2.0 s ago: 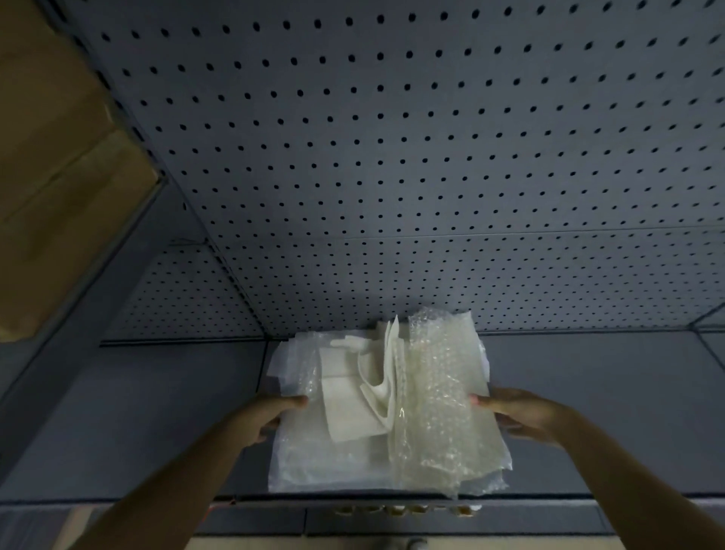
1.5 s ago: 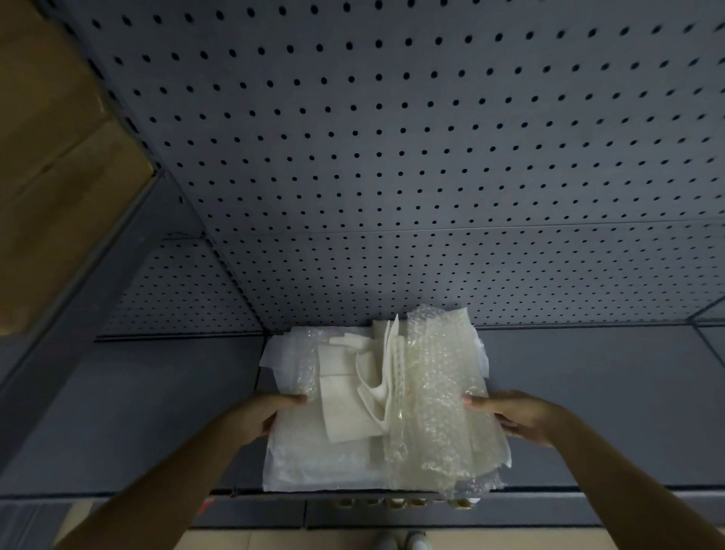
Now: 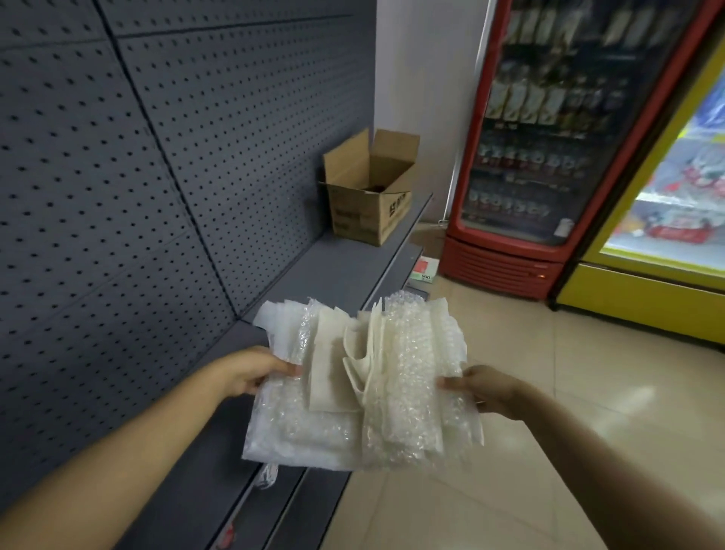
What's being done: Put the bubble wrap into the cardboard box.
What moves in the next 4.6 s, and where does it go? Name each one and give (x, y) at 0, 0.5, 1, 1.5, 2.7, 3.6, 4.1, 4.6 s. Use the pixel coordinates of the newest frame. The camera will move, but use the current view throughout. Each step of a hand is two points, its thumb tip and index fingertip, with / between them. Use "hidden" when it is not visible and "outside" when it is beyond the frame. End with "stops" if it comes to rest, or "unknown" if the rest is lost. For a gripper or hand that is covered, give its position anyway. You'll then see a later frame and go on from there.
narrow folded yellowish bubble wrap: (410, 374) (420, 305) (379, 263) (349, 255) (353, 242) (351, 245) (351, 250) (347, 147)
wide yellowish bubble wrap: (452, 397) (452, 312) (413, 253) (377, 237) (354, 191) stops
folded white foam: (343, 361) (373, 290) (340, 266) (317, 271) (329, 257) (328, 263) (326, 262) (322, 256)
folded clear white bubble wrap: (294, 397) (338, 303) (336, 283) (319, 283) (349, 280) stops
large white wrapping sheet: (334, 450) (366, 333) (373, 278) (358, 265) (375, 242) stops
left hand: (304, 373)/(303, 368) (347, 293)/(344, 293) (335, 269)/(324, 270) (317, 273)/(305, 280) (321, 242)/(317, 231) (326, 254)/(328, 239) (327, 251)/(325, 240) (323, 146)/(318, 152)
right hand: (434, 382)/(440, 382) (441, 302)/(447, 312) (395, 248)/(395, 254) (355, 238)/(362, 245) (353, 234)/(355, 231) (348, 242)/(352, 242) (350, 251)/(351, 239) (349, 153)/(336, 155)

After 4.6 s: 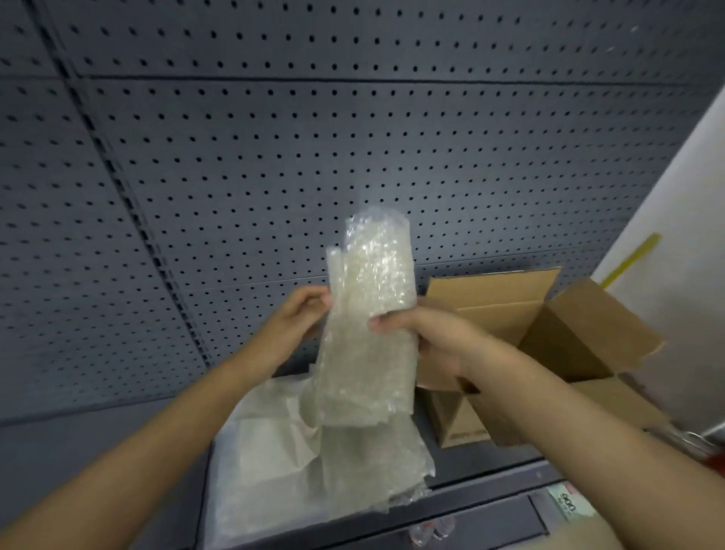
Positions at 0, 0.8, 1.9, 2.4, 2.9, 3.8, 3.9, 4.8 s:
narrow folded yellowish bubble wrap: (368, 320) (585, 284) (516, 375) (503, 408) (516, 382) (495, 384) stops
wide yellowish bubble wrap: (372, 459) (372, 459) (372, 459) (372, 459) (372, 459) (372, 459) (372, 459) (388, 427)
left hand: (333, 295)/(339, 293) (522, 311)/(513, 288) (508, 379)/(503, 362) unknown
right hand: (369, 330)/(370, 312) (589, 305)/(584, 278) (547, 382)/(512, 356) (538, 393)/(520, 393) (544, 371)/(512, 352) (352, 385)/(340, 382) (350, 420)/(338, 404) (397, 437)/(388, 375)

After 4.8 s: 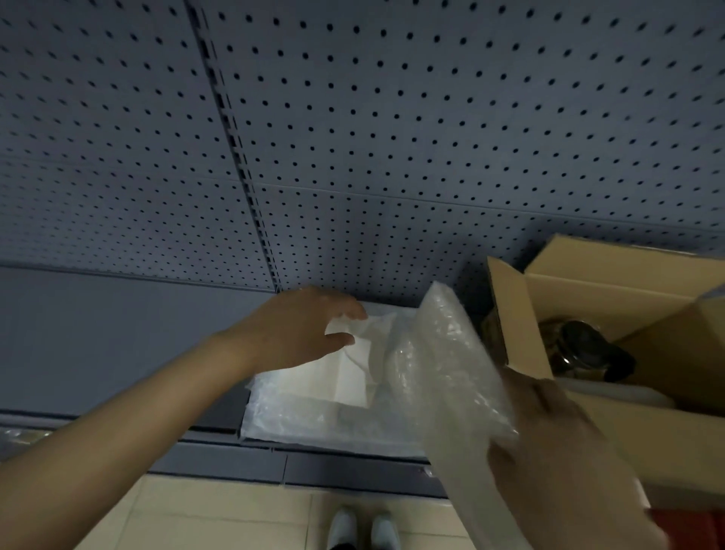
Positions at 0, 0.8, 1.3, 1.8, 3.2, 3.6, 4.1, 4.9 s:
wide yellowish bubble wrap: (455, 397) (602, 305) (724, 259) (709, 299) (566, 301) (556, 297) (549, 306) (549, 315)
left hand: (357, 336)/(372, 315) (580, 226)/(597, 253) outside outside (625, 376)/(612, 337) (627, 380)/(614, 336) (627, 381)/(618, 335) (628, 343)/(616, 325)
right hand: (477, 424)/(483, 349) (652, 306)/(697, 294) outside outside (639, 308)/(620, 276) (624, 303)/(613, 278) (607, 310)/(595, 283) (640, 326)/(611, 296)

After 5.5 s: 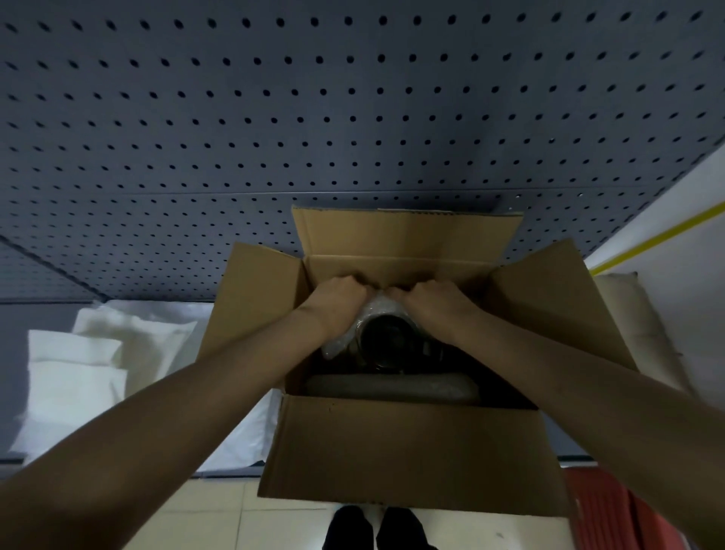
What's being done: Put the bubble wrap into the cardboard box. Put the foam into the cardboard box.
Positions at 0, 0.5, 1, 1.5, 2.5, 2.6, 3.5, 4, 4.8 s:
folded white foam: (96, 365) (96, 365) (96, 365) (96, 365) outside outside (386, 280) (456, 311) (440, 317)
left hand: (357, 307)/(365, 300) (346, 303)/(354, 305) (329, 309)/(354, 286) (24, 331)/(27, 299) outside outside (361, 335)/(384, 289) (394, 359)/(416, 333) (383, 358)/(399, 338)
right hand: (400, 307)/(382, 282) (431, 300)/(423, 299) (448, 306)/(449, 322) (78, 338)/(109, 334) (7, 348)/outside (21, 334)/(34, 311) (407, 351)/(447, 282) (471, 339)/(483, 301) (447, 336)/(446, 298)

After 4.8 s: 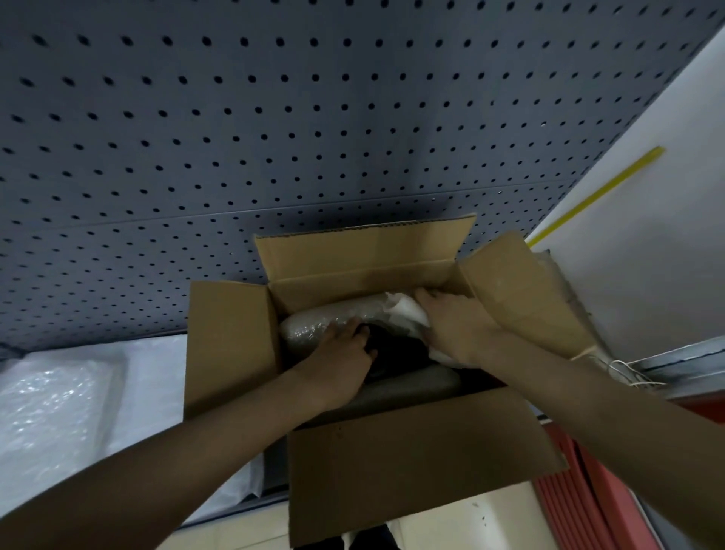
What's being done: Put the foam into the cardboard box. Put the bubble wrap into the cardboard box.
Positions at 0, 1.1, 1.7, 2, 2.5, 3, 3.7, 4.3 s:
folded white foam: (412, 314) (407, 323) (410, 327) (413, 332) (433, 339) stops
left hand: (364, 362)/(376, 341) (363, 360)/(377, 340) (363, 364)/(375, 343) (364, 363)/(378, 342) (371, 346)/(382, 322) (12, 391)/(26, 339) outside outside
right hand: (421, 331)/(414, 296) (426, 340)/(397, 298) (424, 341)/(409, 316) (417, 335)/(409, 317) (455, 259)/(441, 259) (125, 335)/(103, 338) (34, 455)/(55, 415) (83, 461)/(130, 403)

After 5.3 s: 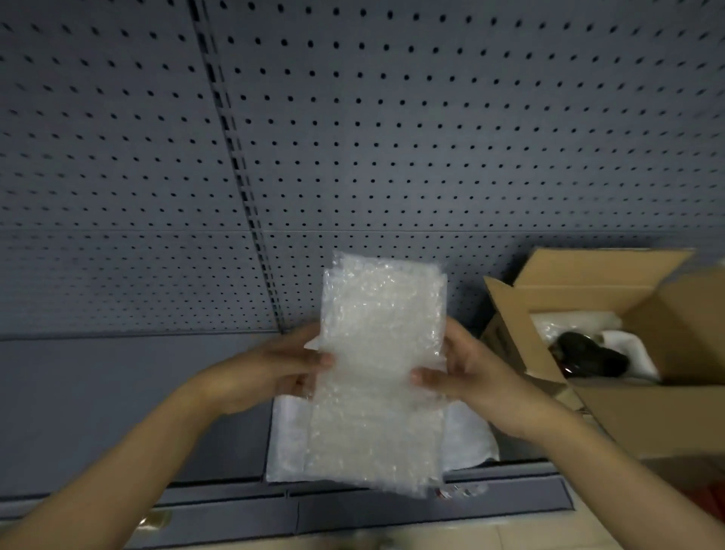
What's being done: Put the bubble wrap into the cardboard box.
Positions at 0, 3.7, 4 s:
folded clear white bubble wrap: (377, 372) (559, 354) (575, 345)
right hand: (410, 375)/(404, 319) (558, 353)/(545, 337) (632, 341)/(614, 331)

